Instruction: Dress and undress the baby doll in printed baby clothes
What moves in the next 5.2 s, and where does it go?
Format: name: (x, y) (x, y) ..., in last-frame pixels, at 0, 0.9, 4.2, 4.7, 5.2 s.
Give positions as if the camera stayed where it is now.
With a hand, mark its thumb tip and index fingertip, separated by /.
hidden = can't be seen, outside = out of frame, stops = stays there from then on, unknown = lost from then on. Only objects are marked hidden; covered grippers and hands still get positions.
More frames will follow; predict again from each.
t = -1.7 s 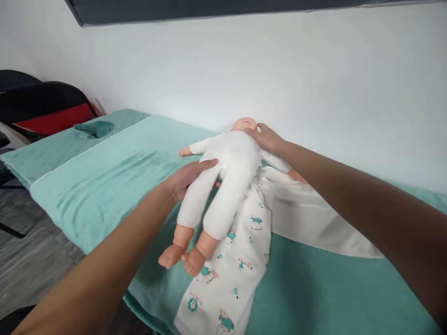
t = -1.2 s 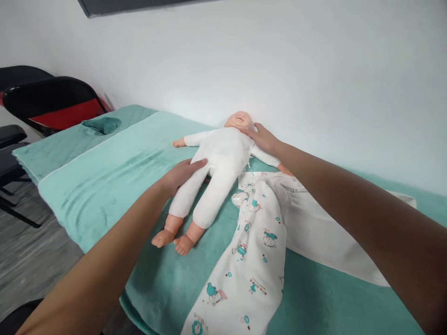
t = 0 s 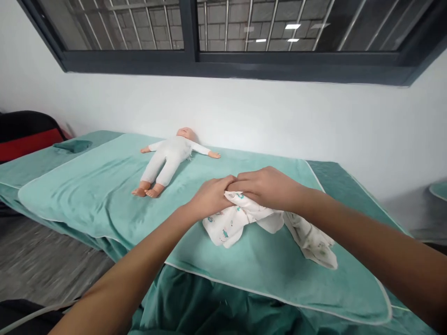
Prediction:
white baby clothes with teal animal print: (239, 212) (222, 203) hidden hidden hidden
cream printed long-sleeved baby shirt: (307, 237) (307, 237) (307, 237) (307, 237) (289, 197)
cream printed baby pants: (320, 248) (320, 248) (320, 248) (320, 248) (304, 201)
left hand: (240, 198)/(235, 188) (220, 215)/(206, 183) unknown
right hand: (242, 188)/(231, 193) (229, 190)/(212, 187) unknown

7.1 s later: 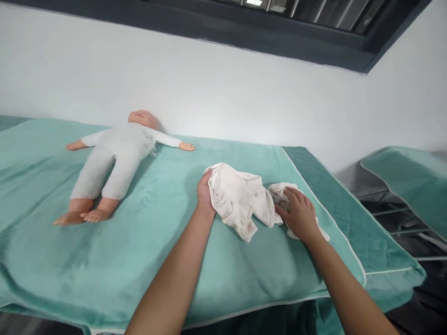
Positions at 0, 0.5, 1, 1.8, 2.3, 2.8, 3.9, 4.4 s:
cream printed long-sleeved baby shirt: (236, 196) (203, 208) (206, 201) (209, 190) (213, 216) (208, 218) (209, 185) (210, 188)
cream printed baby pants: (292, 205) (298, 215) stops
left hand: (215, 169)/(221, 169) (194, 188)/(205, 185) (192, 171)/(187, 182) (141, 153)/(155, 149) (176, 181)/(176, 172) (194, 192)/(193, 182) (195, 161)/(187, 152) (197, 167)/(188, 163)
right hand: (277, 203)/(280, 192) (241, 188)/(240, 174) (213, 164)/(214, 166) (281, 150)/(266, 150) (249, 171)/(243, 165) (222, 192)/(230, 183) (221, 167)/(229, 156) (221, 168)/(228, 161)

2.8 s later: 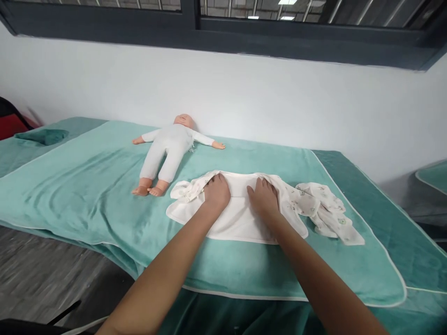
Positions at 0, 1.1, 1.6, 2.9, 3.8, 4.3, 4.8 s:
cream printed long-sleeved baby shirt: (239, 205) (238, 179) (238, 183) (239, 181) (242, 183) stops
cream printed baby pants: (327, 211) (327, 211) (327, 211) (344, 204) stops
left hand: (226, 183)/(226, 175) (227, 158)/(220, 150) (228, 163)/(219, 160) (229, 205)/(229, 194) (228, 206)/(229, 196) (204, 188)/(211, 179) (200, 173)/(201, 170)
right hand: (251, 186)/(258, 179) (249, 164)/(258, 155) (249, 165)/(256, 160) (321, 196)/(323, 181) (302, 177)/(305, 170) (291, 177)/(286, 172) (219, 165)/(223, 161)

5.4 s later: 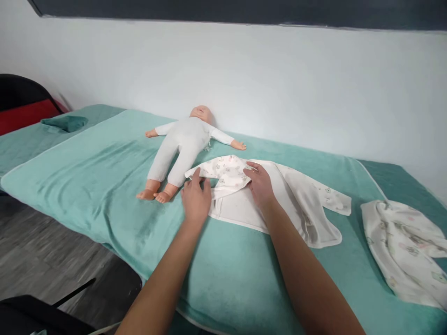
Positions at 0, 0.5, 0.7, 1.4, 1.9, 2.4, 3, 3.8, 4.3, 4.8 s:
cream printed long-sleeved baby shirt: (265, 195) (264, 197) (265, 196) (264, 197) (262, 196) (261, 196) (266, 196) (266, 202) (269, 204) (270, 204)
left hand: (207, 179)/(200, 168) (203, 175)/(198, 160) (195, 179)/(194, 166) (215, 196)/(214, 193) (209, 179)/(215, 177) (208, 176)/(206, 165) (200, 184)/(205, 177) (227, 199)/(230, 196) stops
right hand: (244, 169)/(247, 163) (245, 169)/(248, 164) (246, 168)/(249, 165) (246, 167)/(246, 162) (226, 180)/(230, 155) (220, 181)/(221, 162) (220, 182)/(225, 167) (311, 203)/(319, 207) (308, 211)/(313, 212) (340, 222)/(341, 216)

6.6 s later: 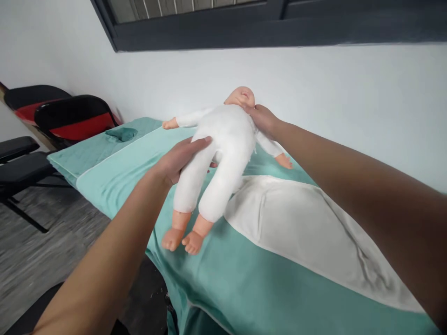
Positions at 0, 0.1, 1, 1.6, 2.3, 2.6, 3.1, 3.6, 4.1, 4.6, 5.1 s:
baby doll with white cloth body: (226, 136) (240, 143) (325, 229) (340, 234) (340, 236) (335, 231) (351, 232) (334, 221) (324, 223) stops
cream printed long-sleeved baby shirt: (300, 228) (300, 228) (300, 228) (287, 230) (276, 227) (278, 230) (280, 224) (353, 261) (351, 261) (339, 254) (338, 256)
left hand: (213, 137)/(216, 144) (226, 144)/(227, 149) unknown

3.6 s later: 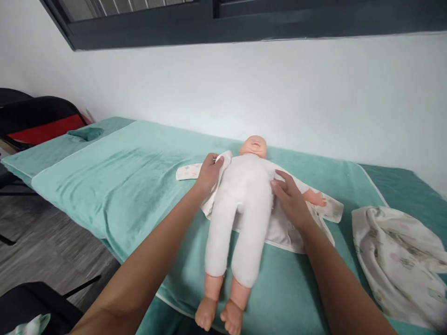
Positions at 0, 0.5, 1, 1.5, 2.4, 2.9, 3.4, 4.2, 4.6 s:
cream printed long-sleeved baby shirt: (279, 221) (271, 218) (267, 216) (267, 218) (273, 216) (279, 214) (287, 212) (257, 181) (251, 184)
left hand: (222, 156)/(220, 161) (244, 163)/(245, 167) (207, 184)/(206, 193) (216, 181)/(220, 175) (293, 179)/(301, 177) (284, 177)/(287, 177) (281, 182)/(278, 171) (263, 158)/(266, 152) (244, 150)/(246, 148)
right hand: (273, 180)/(274, 171) (260, 186)/(262, 171) (260, 186)/(262, 172) (266, 184)/(264, 176) (340, 173)/(326, 172) unknown

